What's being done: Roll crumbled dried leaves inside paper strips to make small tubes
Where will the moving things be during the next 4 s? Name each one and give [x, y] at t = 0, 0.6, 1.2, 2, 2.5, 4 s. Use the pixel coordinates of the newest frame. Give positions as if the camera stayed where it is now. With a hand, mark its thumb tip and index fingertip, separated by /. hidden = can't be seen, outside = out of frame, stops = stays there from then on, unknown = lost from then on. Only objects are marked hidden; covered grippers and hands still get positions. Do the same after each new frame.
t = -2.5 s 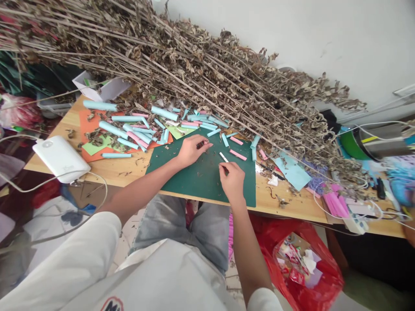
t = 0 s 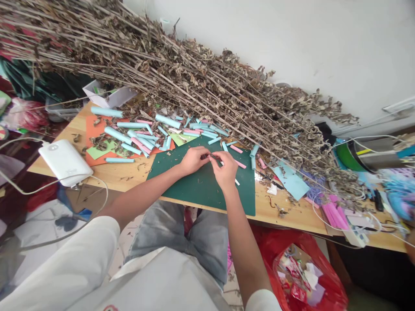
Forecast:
thin white stick: [236, 181] [226, 166] [229, 153] [220, 148] [238, 149] [218, 149]
right hand: [213, 157]/[211, 154] [230, 169]/[229, 168] [229, 151]/[228, 151] [218, 149]/[216, 150] [235, 148]/[232, 149] [219, 148]/[217, 148]

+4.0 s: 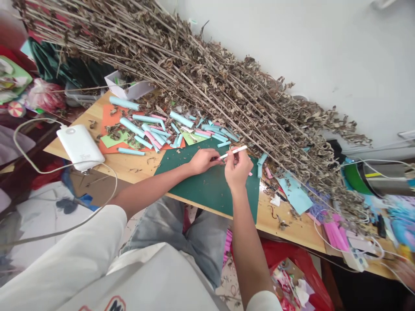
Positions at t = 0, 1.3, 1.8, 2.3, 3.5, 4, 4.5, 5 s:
pink paper tube: [217, 159] [211, 145] [207, 164] [212, 173] [211, 164] [202, 162] stops
thin white stick: [233, 152] [240, 173] stops
left hand: [223, 161]/[219, 161] [210, 151]/[216, 145] [206, 169]/[210, 165] [212, 175]/[214, 171] [213, 163]/[212, 162] [202, 163]/[202, 156] [151, 105]/[155, 102] [156, 103]/[158, 105]
right hand: [231, 151]/[229, 151] [231, 181]/[227, 182] [231, 172]/[227, 174] [218, 171]/[213, 171] [217, 176]/[215, 174] [236, 187]/[232, 183] [237, 191]/[235, 185] [237, 189]/[236, 185]

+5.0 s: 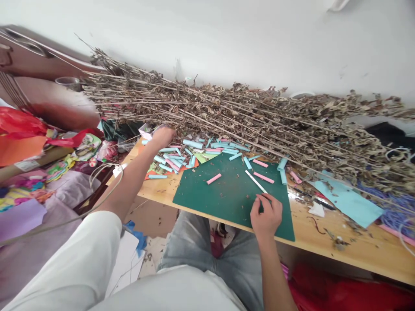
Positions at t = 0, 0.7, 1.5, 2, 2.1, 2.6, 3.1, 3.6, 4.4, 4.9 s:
pinch of dried leaves: [174, 134] [232, 180] [236, 186] [235, 183] [235, 184] [236, 181] [238, 186] [237, 183] stops
left hand: [173, 137]/[175, 138] [225, 177]/[231, 178] [234, 184]/[236, 186] [235, 184]/[236, 180] [236, 185]/[236, 182] [233, 183]/[234, 179] [237, 185]/[236, 185] [237, 182]/[236, 183] stops
right hand: [258, 199]/[256, 195] [240, 184]/[239, 175] [242, 186]/[237, 184] [240, 185]/[235, 183] [239, 184]/[234, 184] [239, 184]/[236, 177] [245, 184]/[239, 182] [241, 184]/[236, 184] [241, 183]/[236, 182] [245, 183]/[239, 180]

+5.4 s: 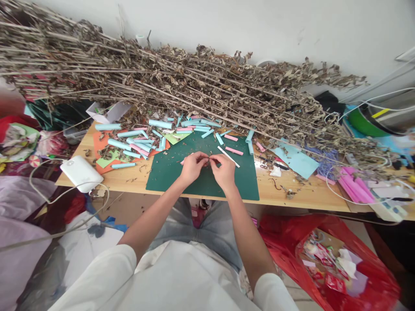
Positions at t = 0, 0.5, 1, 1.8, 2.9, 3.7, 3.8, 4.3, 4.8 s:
left hand: [208, 159]/[209, 159] [206, 158]/[210, 157] [208, 159]/[209, 160] [210, 160]/[212, 159] [209, 158]/[212, 158] [150, 123]/[154, 118] [127, 115]/[131, 110] [133, 119]/[133, 119] [138, 113]/[134, 109]

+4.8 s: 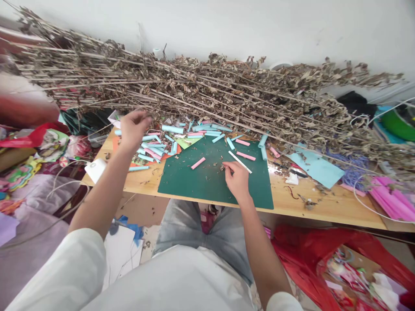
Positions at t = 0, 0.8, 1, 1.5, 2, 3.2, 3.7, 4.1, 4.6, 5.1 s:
pinch of dried leaves: [149, 118] [217, 165] [219, 165] stops
left hand: [153, 120]/[150, 116] [218, 167]/[217, 160] [218, 167]/[217, 163] [215, 162]/[219, 166] [220, 170]/[221, 165] [219, 168]/[217, 164] [218, 168]/[219, 165] [218, 164]/[218, 163] [220, 167]/[219, 165] [218, 168]/[222, 167]
right hand: [228, 167]/[221, 164] [218, 167]/[216, 163] [218, 168]/[219, 164] [221, 168]/[221, 167] [223, 168]/[221, 166] [221, 168]/[216, 164] [221, 169]/[218, 169] [223, 164]/[222, 164] [223, 167]/[218, 166] [223, 168]/[219, 165]

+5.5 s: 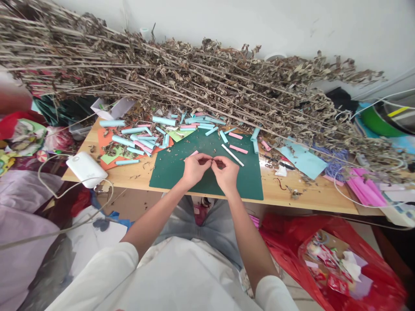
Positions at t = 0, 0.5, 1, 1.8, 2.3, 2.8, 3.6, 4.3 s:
pink paper tube: [192, 155] [192, 155] [192, 155] [192, 155] [192, 154] [189, 153] [193, 157] [182, 154]
left hand: [213, 161]/[213, 159] [213, 159]/[213, 155] [210, 162]/[215, 160] [205, 154]/[211, 154] [195, 150]/[197, 147] [188, 154]/[190, 152] [196, 161]/[197, 156] [183, 158]/[185, 153]
right hand: [213, 161]/[211, 159] [214, 159]/[214, 155] [215, 163]/[213, 160] [220, 158]/[215, 156] [222, 158]/[216, 155] [232, 161]/[227, 158] [216, 163]/[216, 157] [209, 158]/[205, 159]

